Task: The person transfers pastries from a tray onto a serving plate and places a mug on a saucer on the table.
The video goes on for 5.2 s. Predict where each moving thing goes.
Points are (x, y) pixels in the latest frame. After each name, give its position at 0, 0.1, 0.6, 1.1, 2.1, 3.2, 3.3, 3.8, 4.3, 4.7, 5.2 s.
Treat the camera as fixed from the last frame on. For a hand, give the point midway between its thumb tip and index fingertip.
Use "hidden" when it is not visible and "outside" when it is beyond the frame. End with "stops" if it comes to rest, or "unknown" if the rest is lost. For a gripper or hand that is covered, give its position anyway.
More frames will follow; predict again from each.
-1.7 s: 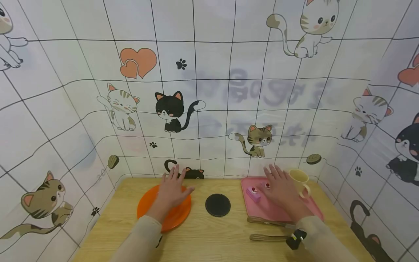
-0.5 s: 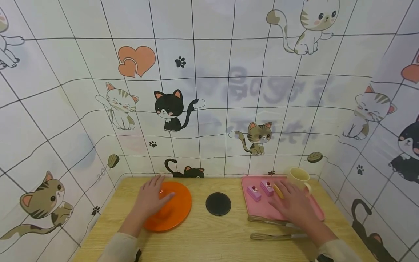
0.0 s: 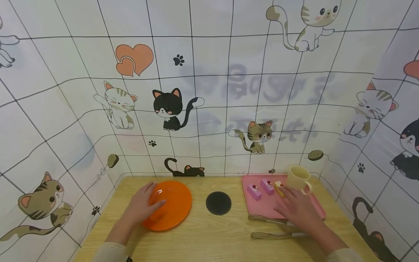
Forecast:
metal tongs: (283, 229) (283, 229) (283, 229) (283, 229) (283, 228) (283, 229) (283, 229) (283, 228) (280, 221) (280, 212) (281, 206)
left hand: (164, 191) (163, 193) (159, 199) (158, 205) (154, 211) stops
right hand: (279, 198) (280, 200) (285, 208) (289, 216) (294, 228) (298, 232) (298, 231) (297, 232) (295, 228) (295, 221) (295, 217)

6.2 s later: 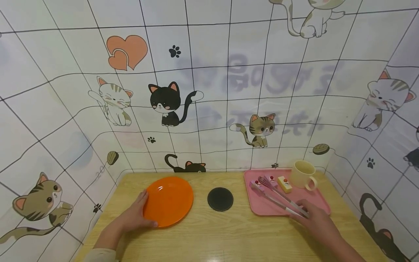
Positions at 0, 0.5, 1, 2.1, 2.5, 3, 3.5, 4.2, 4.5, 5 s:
metal tongs: (282, 200) (280, 202) (280, 201) (274, 200) (270, 198) (261, 195) (251, 195) (237, 194) (231, 193) (222, 191)
pink cake slice with cherry: (257, 186) (257, 186) (257, 186) (251, 182) (247, 181) (238, 181) (229, 182) (214, 184) (209, 183) (199, 183)
right hand: (295, 212) (295, 215) (296, 214) (290, 210) (287, 209) (278, 207) (269, 206) (255, 204) (250, 203) (240, 200)

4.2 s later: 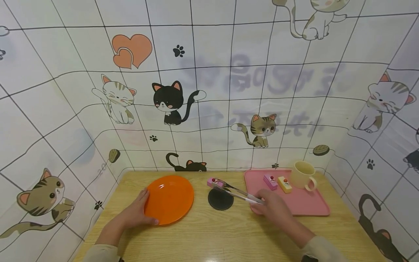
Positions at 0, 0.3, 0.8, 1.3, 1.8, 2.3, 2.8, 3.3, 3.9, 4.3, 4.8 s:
metal tongs: (238, 193) (232, 192) (223, 190) (213, 189) (205, 187) (198, 188) (195, 188) (193, 190) (193, 190) (196, 189) (204, 186)
pink cake slice with cherry: (215, 183) (210, 182) (200, 182) (190, 181) (182, 181) (176, 182) (173, 183) (172, 186) stops
right hand: (255, 203) (250, 202) (240, 199) (229, 197) (221, 194) (214, 195) (209, 194) (207, 196) (207, 196) (209, 196) (217, 193)

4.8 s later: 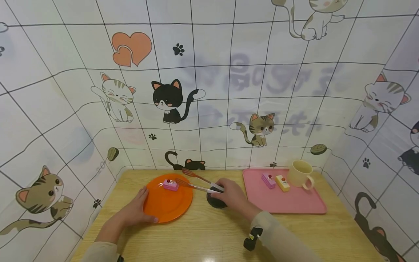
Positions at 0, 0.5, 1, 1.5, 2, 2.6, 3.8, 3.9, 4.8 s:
metal tongs: (203, 184) (219, 178) (231, 175) (246, 176) (259, 180) (273, 181) (286, 190) (286, 190) (285, 193)
right hand: (216, 192) (232, 187) (244, 185) (258, 186) (271, 191) (286, 193) (299, 200) (300, 201) (300, 206)

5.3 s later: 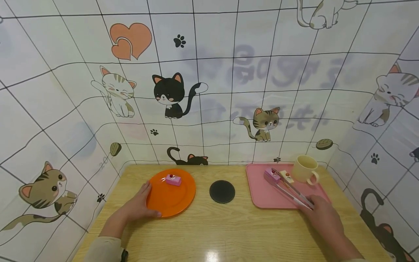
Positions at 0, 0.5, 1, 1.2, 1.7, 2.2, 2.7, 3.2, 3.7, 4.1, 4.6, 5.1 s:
metal tongs: (290, 190) (289, 191) (288, 191) (285, 190) (276, 190) (267, 188) (258, 188) (250, 189) (240, 190) (231, 192) (221, 192) (212, 193)
pink cake slice with cherry: (272, 175) (272, 175) (268, 176) (265, 176) (256, 175) (248, 174) (238, 175) (229, 178) (219, 179) (209, 181) (199, 183) (189, 186)
right hand: (304, 203) (304, 203) (303, 203) (301, 203) (292, 202) (285, 200) (275, 200) (267, 200) (257, 199) (248, 199) (237, 200) (226, 201)

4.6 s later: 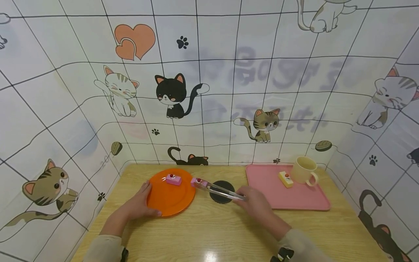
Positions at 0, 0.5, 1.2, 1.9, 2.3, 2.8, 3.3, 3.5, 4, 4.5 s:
metal tongs: (221, 192) (212, 193) (198, 192) (188, 190) (184, 189) (181, 190) (181, 190) stops
pink cake slice with cherry: (200, 183) (190, 186) (176, 186) (167, 187) (164, 185) stops
right hand: (237, 200) (226, 201) (213, 199) (203, 197) (198, 196) (195, 197) (196, 197) stops

